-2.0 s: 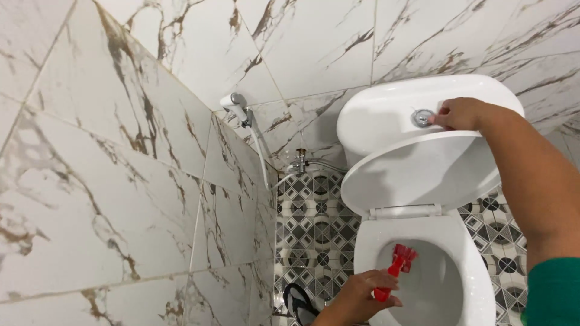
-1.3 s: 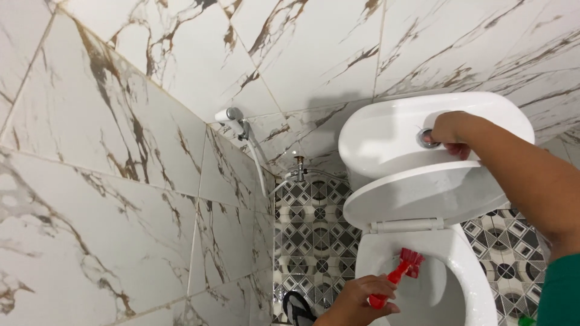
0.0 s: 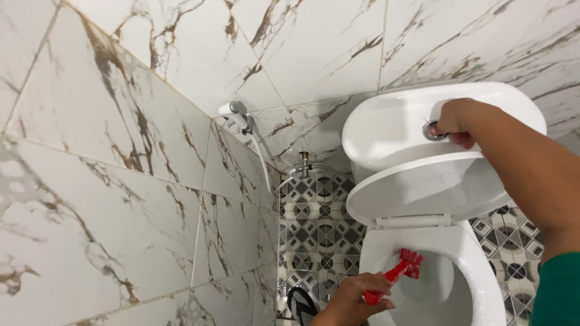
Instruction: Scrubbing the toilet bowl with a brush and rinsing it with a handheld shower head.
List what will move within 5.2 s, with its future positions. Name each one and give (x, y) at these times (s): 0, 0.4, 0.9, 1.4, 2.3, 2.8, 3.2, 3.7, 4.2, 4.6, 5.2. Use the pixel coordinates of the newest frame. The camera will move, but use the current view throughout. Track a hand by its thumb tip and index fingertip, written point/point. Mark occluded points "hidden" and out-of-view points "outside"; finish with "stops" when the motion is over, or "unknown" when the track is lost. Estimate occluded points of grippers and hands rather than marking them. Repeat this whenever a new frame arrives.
red toilet brush: (395, 273) (387, 290) outside (424, 321) (445, 273) (444, 270) outside (412, 295) (426, 284) (422, 281) (400, 311)
left hand: (392, 309)/(389, 294) outside/(384, 312) outside outside outside outside outside outside outside outside outside
right hand: (429, 132)/(454, 140) (495, 95)/(496, 94) outside outside outside outside/(462, 321) outside (409, 322)/(403, 316) (419, 289)/(420, 291) (418, 286)/(420, 286) outside

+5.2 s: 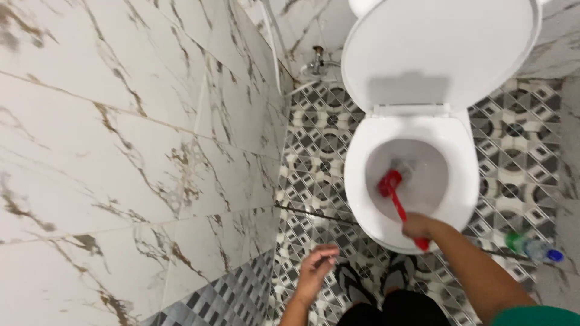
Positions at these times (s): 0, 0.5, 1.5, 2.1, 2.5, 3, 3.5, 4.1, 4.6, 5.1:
red toilet brush: (400, 207) (399, 174) (428, 201) (328, 221) (281, 240) (301, 226) (270, 255) (272, 273) outside (431, 276)
chrome handheld shower head: hidden hidden hidden outside outside outside outside outside (437, 312) (424, 265)
left hand: (334, 260)/(337, 253) (335, 261)/(339, 253) (339, 265)/(340, 250) outside outside outside outside outside outside outside
right hand: (406, 234)/(407, 232) (390, 195)/(391, 196) (435, 230)/(430, 220) (322, 226)/(321, 225) (278, 250)/(278, 246) (306, 244)/(309, 241) (280, 277)/(267, 247) (279, 303)/(273, 281) outside/(395, 308) unknown

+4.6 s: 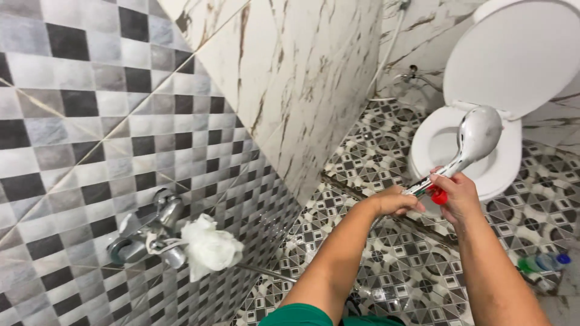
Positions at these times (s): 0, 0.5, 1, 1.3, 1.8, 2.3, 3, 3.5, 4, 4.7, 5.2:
red toilet brush: (439, 195) (448, 181) (456, 170) (477, 164) (460, 199) (436, 145) (494, 184) (505, 200) (517, 258) (504, 318) (423, 280)
chrome handheld shower head: (469, 147) (452, 161) (438, 172) (472, 146) (502, 166) (479, 157) (457, 146) (456, 146) (458, 154) (426, 167) (562, 197)
flexible metal shower hose: (276, 275) (320, 255) (351, 241) (340, 236) (313, 248) (342, 220) (331, 240) (339, 249) (345, 240) (364, 240) (379, 241)
left hand: (419, 204)/(418, 206) (273, 180)/(273, 168) (166, 178)/(171, 167) (241, 162)/(242, 156) (451, 196)/(448, 180) (455, 190)/(450, 180) (440, 183)/(432, 177) (444, 185)/(435, 179) (447, 193)/(438, 184) (424, 209)/(415, 202) (499, 226)/(502, 207)

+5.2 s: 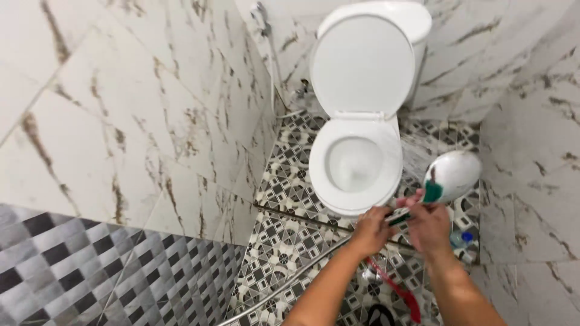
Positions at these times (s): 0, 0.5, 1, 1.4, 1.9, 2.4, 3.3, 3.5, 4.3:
chrome handheld shower head: (442, 183) (464, 152) (470, 116) (449, 68) (415, 94) (427, 109) (394, 156) (401, 165) (460, 237)
flexible metal shower hose: (285, 285) (256, 276) (301, 215) (327, 180) (266, 240) (253, 251) (255, 274) (262, 287) outside
left hand: (394, 232)/(392, 211) (399, 137)/(401, 121) (410, 117)/(418, 122) (324, 196)/(321, 192) (258, 252)/(255, 246) (247, 263)/(249, 247) (241, 290)/(247, 272) (251, 301)/(256, 284) outside
right hand: (412, 201)/(418, 192) (429, 179)/(436, 177) (425, 149)/(432, 153) (418, 105)/(427, 101) (406, 128)/(415, 126) (410, 148)/(427, 134) (390, 193)/(399, 180) (398, 204)/(409, 192) (445, 264)/(461, 249)

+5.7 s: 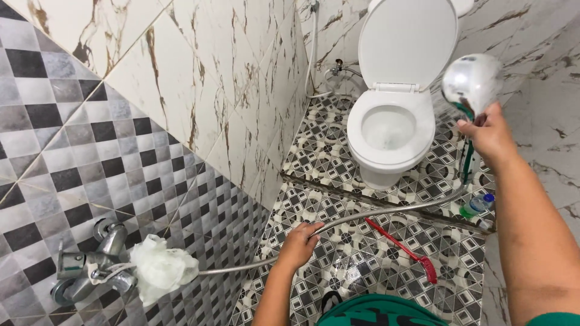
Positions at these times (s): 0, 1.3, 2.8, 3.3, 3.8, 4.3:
chrome handheld shower head: (471, 95) (465, 124) outside (536, 182) (530, 170) (419, 139)
flexible metal shower hose: (331, 225) (333, 233) (358, 226) (352, 233) (345, 236) (310, 240)
left hand: (318, 238)/(323, 224) (320, 245)/(324, 230) (341, 244)/(343, 229) (333, 246)/(337, 231) (330, 247)/(331, 233) (304, 251)/(303, 237)
right hand: (458, 123)/(474, 108) (455, 147)/(468, 143) (550, 163)/(569, 159) (509, 189)/(521, 188) (505, 183)/(518, 178) (412, 163)/(425, 157)

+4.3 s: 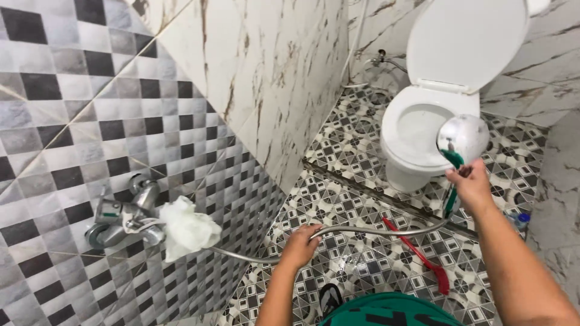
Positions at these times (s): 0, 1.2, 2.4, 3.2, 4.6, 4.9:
chrome handheld shower head: (460, 148) (391, 100) (495, 136) (532, 146) (510, 93) (486, 77)
flexible metal shower hose: (328, 230) (326, 210) (339, 218) (348, 223) (349, 215) (350, 215)
left hand: (320, 239)/(321, 226) (315, 223)/(324, 216) (316, 231)/(328, 226) (322, 239)/(334, 225) (298, 188)/(299, 173) (155, 184)/(116, 179)
right hand: (447, 171)/(462, 168) (394, 126)/(410, 117) (474, 163)/(491, 162) (509, 168)/(525, 160) (486, 119)/(501, 116) (471, 107)/(480, 102)

